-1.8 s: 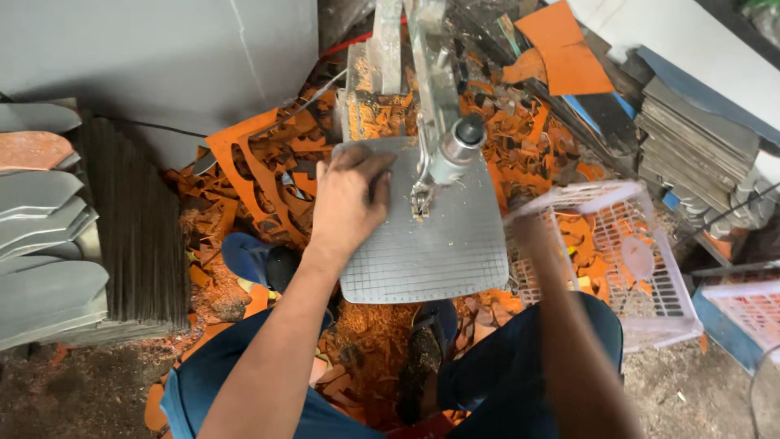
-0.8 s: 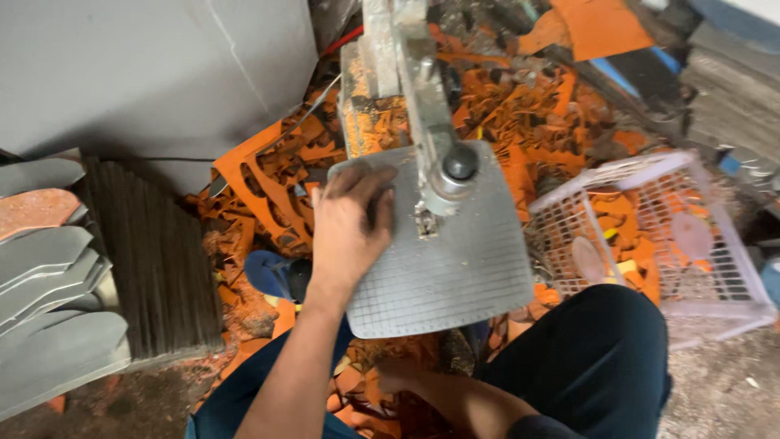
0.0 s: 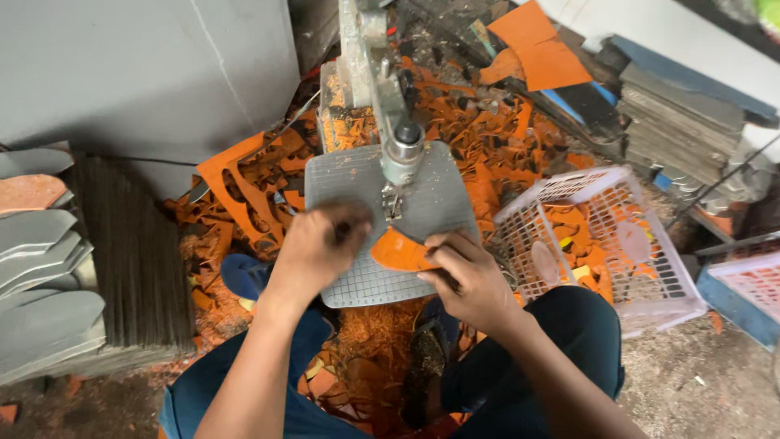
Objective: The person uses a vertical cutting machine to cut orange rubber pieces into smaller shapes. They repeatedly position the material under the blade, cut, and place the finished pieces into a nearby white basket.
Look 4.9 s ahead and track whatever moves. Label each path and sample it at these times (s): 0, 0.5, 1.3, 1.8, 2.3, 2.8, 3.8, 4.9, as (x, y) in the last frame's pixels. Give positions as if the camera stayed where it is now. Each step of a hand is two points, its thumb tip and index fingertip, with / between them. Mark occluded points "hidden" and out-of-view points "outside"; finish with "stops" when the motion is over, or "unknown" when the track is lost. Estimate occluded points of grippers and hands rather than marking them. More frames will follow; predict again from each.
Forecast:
curved orange rubber piece: (401, 252) (389, 234) (397, 247) (354, 237) (368, 234) (363, 212) (381, 208) (397, 212)
left hand: (365, 223)/(370, 213) (365, 247)/(361, 223) (365, 259)/(371, 228) (331, 242)/(346, 210) (344, 228)/(331, 219) (343, 222)/(336, 195) (378, 230)/(357, 184) (390, 231)/(377, 181)
right hand: (421, 274)/(429, 260) (409, 257)/(410, 229) (395, 254)/(396, 208) (374, 252)/(370, 209) (384, 257)/(382, 220) (379, 237)/(379, 213) (396, 230)/(404, 210) (392, 240)/(420, 211)

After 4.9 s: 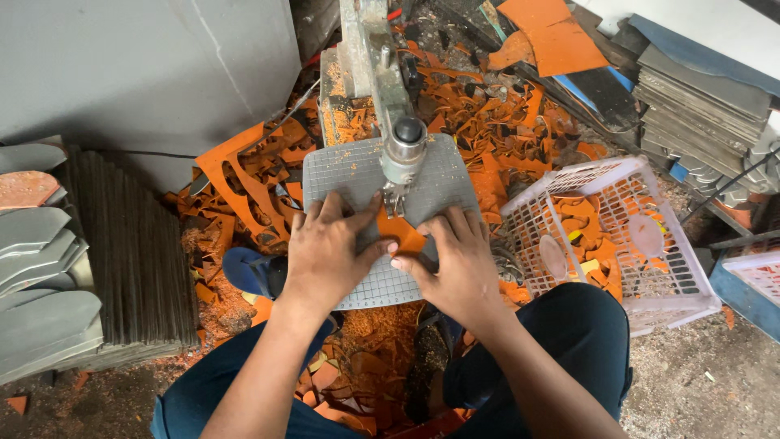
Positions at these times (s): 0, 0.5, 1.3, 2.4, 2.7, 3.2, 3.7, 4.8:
curved orange rubber piece: (399, 232) (398, 232) (410, 232) (402, 230) (399, 230) (392, 238) (388, 238) (367, 233)
left hand: (390, 251)/(378, 198) (386, 251)/(378, 201) (399, 245)/(394, 198) (385, 254)/(391, 216) (384, 260)/(385, 216) (396, 268)/(380, 219) (394, 266)/(377, 220) (372, 264)/(361, 212)
right hand: (392, 261)/(423, 231) (390, 264)/(422, 234) (395, 262)/(434, 233) (387, 263)/(438, 214) (386, 268)/(431, 216) (428, 284)/(417, 266) (422, 283)/(412, 266) (417, 239)/(400, 218)

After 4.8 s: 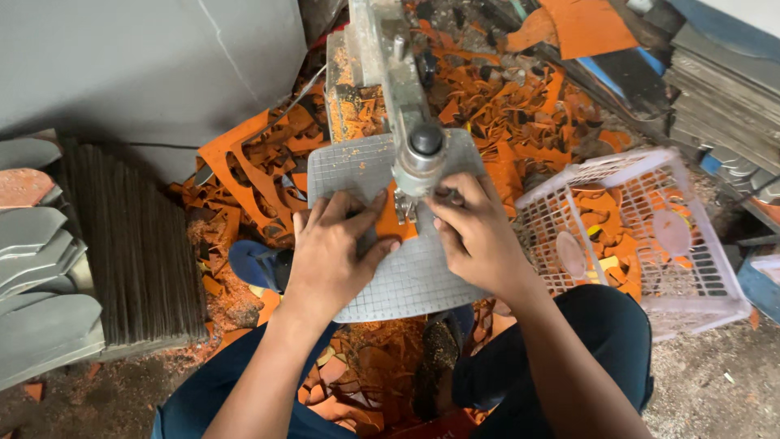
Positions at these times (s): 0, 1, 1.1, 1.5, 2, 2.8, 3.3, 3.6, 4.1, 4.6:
curved orange rubber piece: (391, 217) (393, 213) (392, 210) (385, 199) (382, 193) (381, 183) (382, 177) (382, 176) (390, 143) (464, 188)
left hand: (397, 249)/(385, 196) (398, 242)/(384, 193) (397, 240)/(385, 191) (393, 229)/(380, 182) (389, 224)/(375, 179) (383, 210)/(371, 173) (379, 200)/(367, 166) (381, 197)/(363, 168) (369, 145)/(359, 137) (338, 149)/(328, 143)
right hand: (442, 223)/(426, 201) (443, 223)/(424, 203) (441, 220)/(424, 201) (439, 204)/(423, 187) (437, 202)/(418, 188) (440, 198)/(426, 186) (442, 196)/(432, 188) (443, 197)/(432, 184) (438, 174)/(440, 159) (478, 206)/(492, 177)

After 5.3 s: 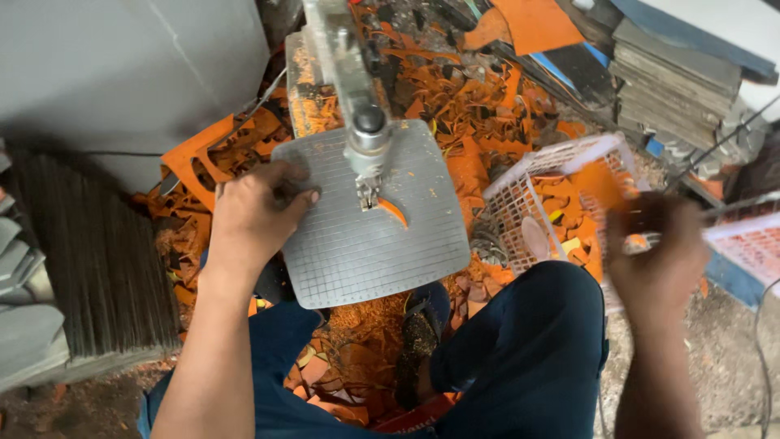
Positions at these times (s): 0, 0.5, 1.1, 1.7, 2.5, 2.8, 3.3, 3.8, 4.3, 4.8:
curved orange rubber piece: hidden hidden hidden hidden hidden (342, 373) (394, 245) (386, 241) (381, 222) (377, 219)
left hand: (311, 197)/(300, 177) (314, 194)/(301, 173) (323, 193)/(303, 169) (331, 190)/(305, 167) (333, 187)/(306, 168) (331, 187)/(313, 164) (363, 244)/(368, 244) (349, 238)/(350, 223) (361, 240)/(350, 212) (358, 235)/(349, 205)
right hand: (606, 211)/(636, 205) (401, 209)/(412, 205) (419, 255)/(436, 260) (364, 402)/(358, 382) (356, 386)/(347, 377) (361, 361)/(354, 349) (423, 247)/(427, 239) (410, 273)/(407, 232) (406, 246)/(404, 222) (403, 241)/(402, 218)

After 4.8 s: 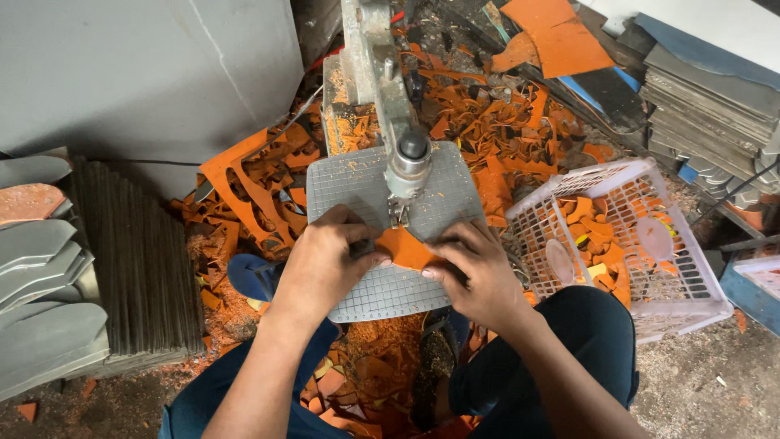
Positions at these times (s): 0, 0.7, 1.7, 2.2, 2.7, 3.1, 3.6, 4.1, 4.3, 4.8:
curved orange rubber piece: (405, 249) (398, 249) (390, 246) (390, 243) (389, 241) (387, 237) (391, 233) (396, 235) (395, 235) (390, 229)
left hand: (387, 264)/(379, 235) (377, 259)/(376, 240) (368, 249)/(367, 228) (366, 244)/(365, 222) (367, 238)/(370, 214) (366, 235)/(369, 209) (372, 229)/(378, 204) (407, 273)/(374, 204) (407, 270)/(377, 204) (397, 269)/(383, 199)
right hand: (429, 271)/(428, 249) (421, 269)/(429, 252) (406, 269)/(421, 253) (404, 268)/(419, 253) (400, 265)/(418, 253) (394, 263)/(413, 251) (399, 257)/(419, 248) (414, 279)/(436, 238) (414, 269)/(438, 227) (405, 271)/(431, 207)

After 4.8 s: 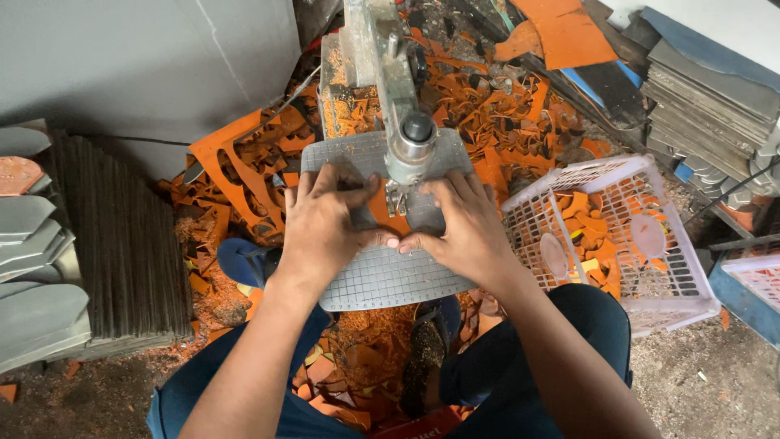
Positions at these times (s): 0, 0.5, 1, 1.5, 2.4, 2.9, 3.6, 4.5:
curved orange rubber piece: (385, 211) (383, 207) (383, 203) (381, 200) (382, 198) (380, 193) (378, 187) (383, 156)
left hand: (391, 251)/(379, 181) (386, 252)/(380, 179) (380, 249)/(381, 175) (377, 245)/(381, 172) (392, 245)/(370, 187) (386, 235)/(372, 188) (382, 227)/(374, 170) (369, 165)/(373, 145)
right hand: (399, 254)/(427, 190) (394, 255)/(414, 193) (390, 249)/(416, 198) (386, 244)/(413, 195) (434, 214)/(417, 195) (431, 217)/(415, 198) (431, 216)/(416, 197) (431, 155)/(415, 128)

